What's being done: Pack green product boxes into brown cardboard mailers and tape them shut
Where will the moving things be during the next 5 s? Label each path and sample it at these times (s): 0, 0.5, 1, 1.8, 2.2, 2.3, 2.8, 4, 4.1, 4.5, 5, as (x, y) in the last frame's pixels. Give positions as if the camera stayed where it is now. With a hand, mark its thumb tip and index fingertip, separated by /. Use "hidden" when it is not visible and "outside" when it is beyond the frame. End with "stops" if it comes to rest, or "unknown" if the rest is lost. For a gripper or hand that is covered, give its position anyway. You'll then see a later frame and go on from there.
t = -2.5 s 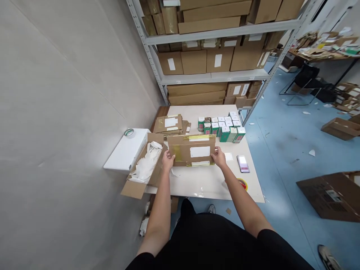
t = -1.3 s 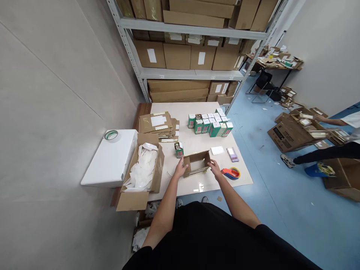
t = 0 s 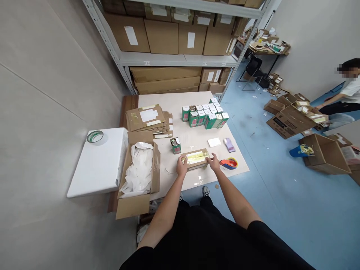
small brown cardboard mailer: (196, 160) (189, 160) (196, 160) (207, 165) (201, 163) (202, 163) (202, 164) stops
orange and blue tape dispenser: (229, 164) (229, 164) (223, 163) (230, 163) (229, 150) (222, 150) (207, 160) stops
left hand: (186, 159)/(184, 157) (184, 157)/(179, 155) (193, 156)/(187, 153) (205, 160)/(200, 156) (198, 158)/(193, 155) (198, 158)/(192, 156) (200, 157)/(197, 157) (216, 154)/(213, 158) (216, 152)/(213, 157) (217, 150)/(214, 154) (216, 147)/(209, 146)
right hand: (207, 157)/(211, 154) (219, 149)/(218, 143) (229, 164)/(229, 159) (234, 163)/(236, 161) (233, 154)/(234, 151) (227, 154)/(228, 152) (216, 165)/(217, 163) stops

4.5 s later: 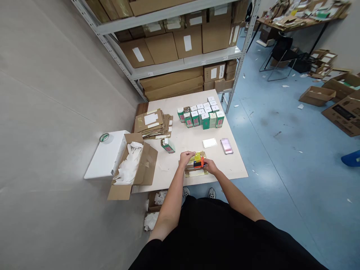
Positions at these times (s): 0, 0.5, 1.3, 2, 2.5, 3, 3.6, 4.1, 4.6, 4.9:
orange and blue tape dispenser: (199, 161) (198, 161) (199, 161) (199, 158) (194, 158) (189, 158) (188, 158) (189, 158) (210, 154) (215, 154)
left hand: (195, 152)/(194, 155) (193, 149)/(188, 147) (193, 153)/(194, 147) (181, 148)/(179, 144) (176, 161)/(174, 158) (178, 162)/(176, 162) (180, 163)/(181, 164) (184, 159)/(183, 159) stops
right hand: (201, 167)/(201, 165) (199, 168)/(200, 165) (200, 168)/(200, 165) (203, 164)/(202, 159) (195, 158)/(200, 157) (190, 158)/(196, 157) (190, 158)/(195, 157) (191, 158)/(196, 156) (211, 154)/(216, 152) (217, 154)/(221, 153)

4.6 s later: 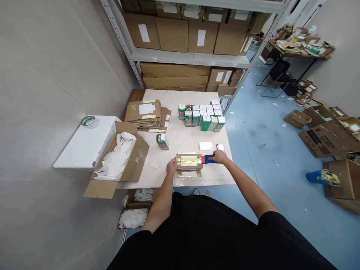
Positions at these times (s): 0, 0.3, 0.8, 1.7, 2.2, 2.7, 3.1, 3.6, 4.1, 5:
small brown cardboard mailer: (189, 164) (189, 163) (189, 163) (189, 164) (190, 163) (185, 152) (185, 160) (189, 158) stops
orange and blue tape dispenser: (209, 159) (213, 160) (211, 160) (216, 169) stops
left hand: (178, 159)/(177, 159) (178, 159)/(177, 159) (178, 159)/(177, 159) (179, 159)/(176, 158) (180, 160)/(179, 160) (174, 156)/(171, 154) (179, 166)/(173, 161) (178, 169)/(176, 157) (177, 170)/(176, 161) (185, 170)/(184, 162)
right hand: (209, 159)/(213, 158) (214, 160)/(219, 159) (211, 160)/(215, 159) (198, 159)/(201, 162) (198, 161)/(201, 162) (198, 154)/(198, 157) (195, 168)/(199, 163) (201, 164)/(202, 158) unknown

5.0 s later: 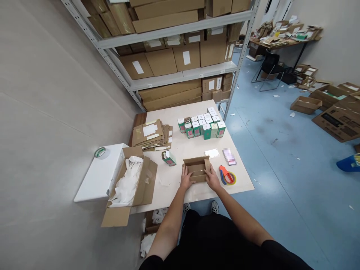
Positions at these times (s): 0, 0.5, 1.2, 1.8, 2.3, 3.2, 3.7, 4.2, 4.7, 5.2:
small brown cardboard mailer: (197, 170) (199, 169) (195, 173) (168, 194) (158, 199) (157, 200) (171, 188) (194, 170) (188, 164) (185, 165)
small white packing paper scrap: hidden hidden hidden hidden hidden (138, 160) (168, 171) (194, 172) (188, 169) (183, 167)
left hand: (196, 183)/(193, 174) (195, 181)/(196, 180) (193, 185)/(195, 185) (173, 208)/(172, 207) (164, 212)/(164, 212) (162, 213)/(163, 213) (174, 200)/(174, 198) (191, 182)/(191, 181) (181, 170)/(183, 165) (163, 156)/(158, 153)
right hand: (207, 177)/(204, 171) (210, 175)/(213, 169) (202, 163)/(201, 160) (161, 174)/(159, 168) (137, 167)/(130, 162) (135, 163)/(134, 163) (170, 171)/(167, 170) (201, 168)/(198, 162) (180, 159)/(182, 154) (164, 157)/(164, 156)

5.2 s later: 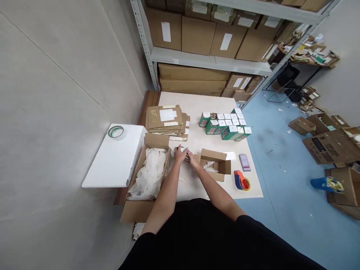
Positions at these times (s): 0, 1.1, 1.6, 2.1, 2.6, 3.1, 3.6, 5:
small brown cardboard mailer: (214, 165) (214, 165) (216, 165) (217, 174) (191, 198) (179, 209) (178, 212) (215, 168)
green product box: (183, 154) (213, 160) (213, 166) (213, 175) (190, 195) (181, 201) (182, 202) (206, 170)
large white packing paper wad: hidden hidden hidden hidden hidden (148, 191) (146, 191) (219, 160)
left hand: (186, 149)/(180, 144) (205, 154)/(201, 149) (210, 177)/(206, 168) (214, 185)/(211, 184) (194, 207)/(193, 207) (182, 222)/(183, 220) (182, 223)/(182, 221) (212, 180)/(211, 178)
right hand: (189, 151)/(186, 149) (226, 159)/(228, 154) (236, 167)/(237, 160) (231, 172)/(228, 163) (192, 193)/(185, 186) (144, 193)/(136, 186) (140, 182)/(139, 181) (221, 171)/(217, 168)

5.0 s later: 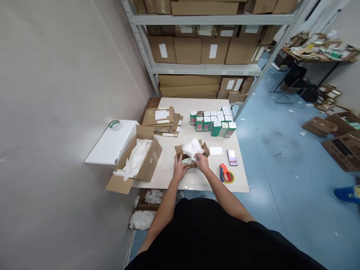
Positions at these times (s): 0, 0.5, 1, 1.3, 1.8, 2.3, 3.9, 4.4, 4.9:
small brown cardboard mailer: (191, 157) (192, 161) (190, 163) (193, 162) (193, 162) (194, 161) stops
orange and blue tape dispenser: (226, 174) (226, 174) (226, 174) (226, 174) (226, 174) (226, 174) (225, 172) (226, 175) (209, 156)
large white packing paper wad: (192, 149) (192, 157) (188, 161) (192, 160) (192, 160) (192, 160) hidden hidden hidden
left hand: (189, 168)/(188, 167) (189, 170)/(190, 168) (179, 165)/(177, 160) (185, 175)/(188, 164) (182, 175)/(188, 166) (183, 166)/(184, 161) (193, 170)/(193, 160) (194, 170)/(196, 162) (195, 170)/(199, 164)
right hand: (195, 159)/(193, 157) (197, 157)/(198, 152) (195, 166)/(195, 161) (205, 170)/(209, 163) (199, 173)/(203, 162) (204, 169)/(208, 163) (222, 175)/(223, 174) (222, 176)/(225, 173) (208, 162)/(209, 161)

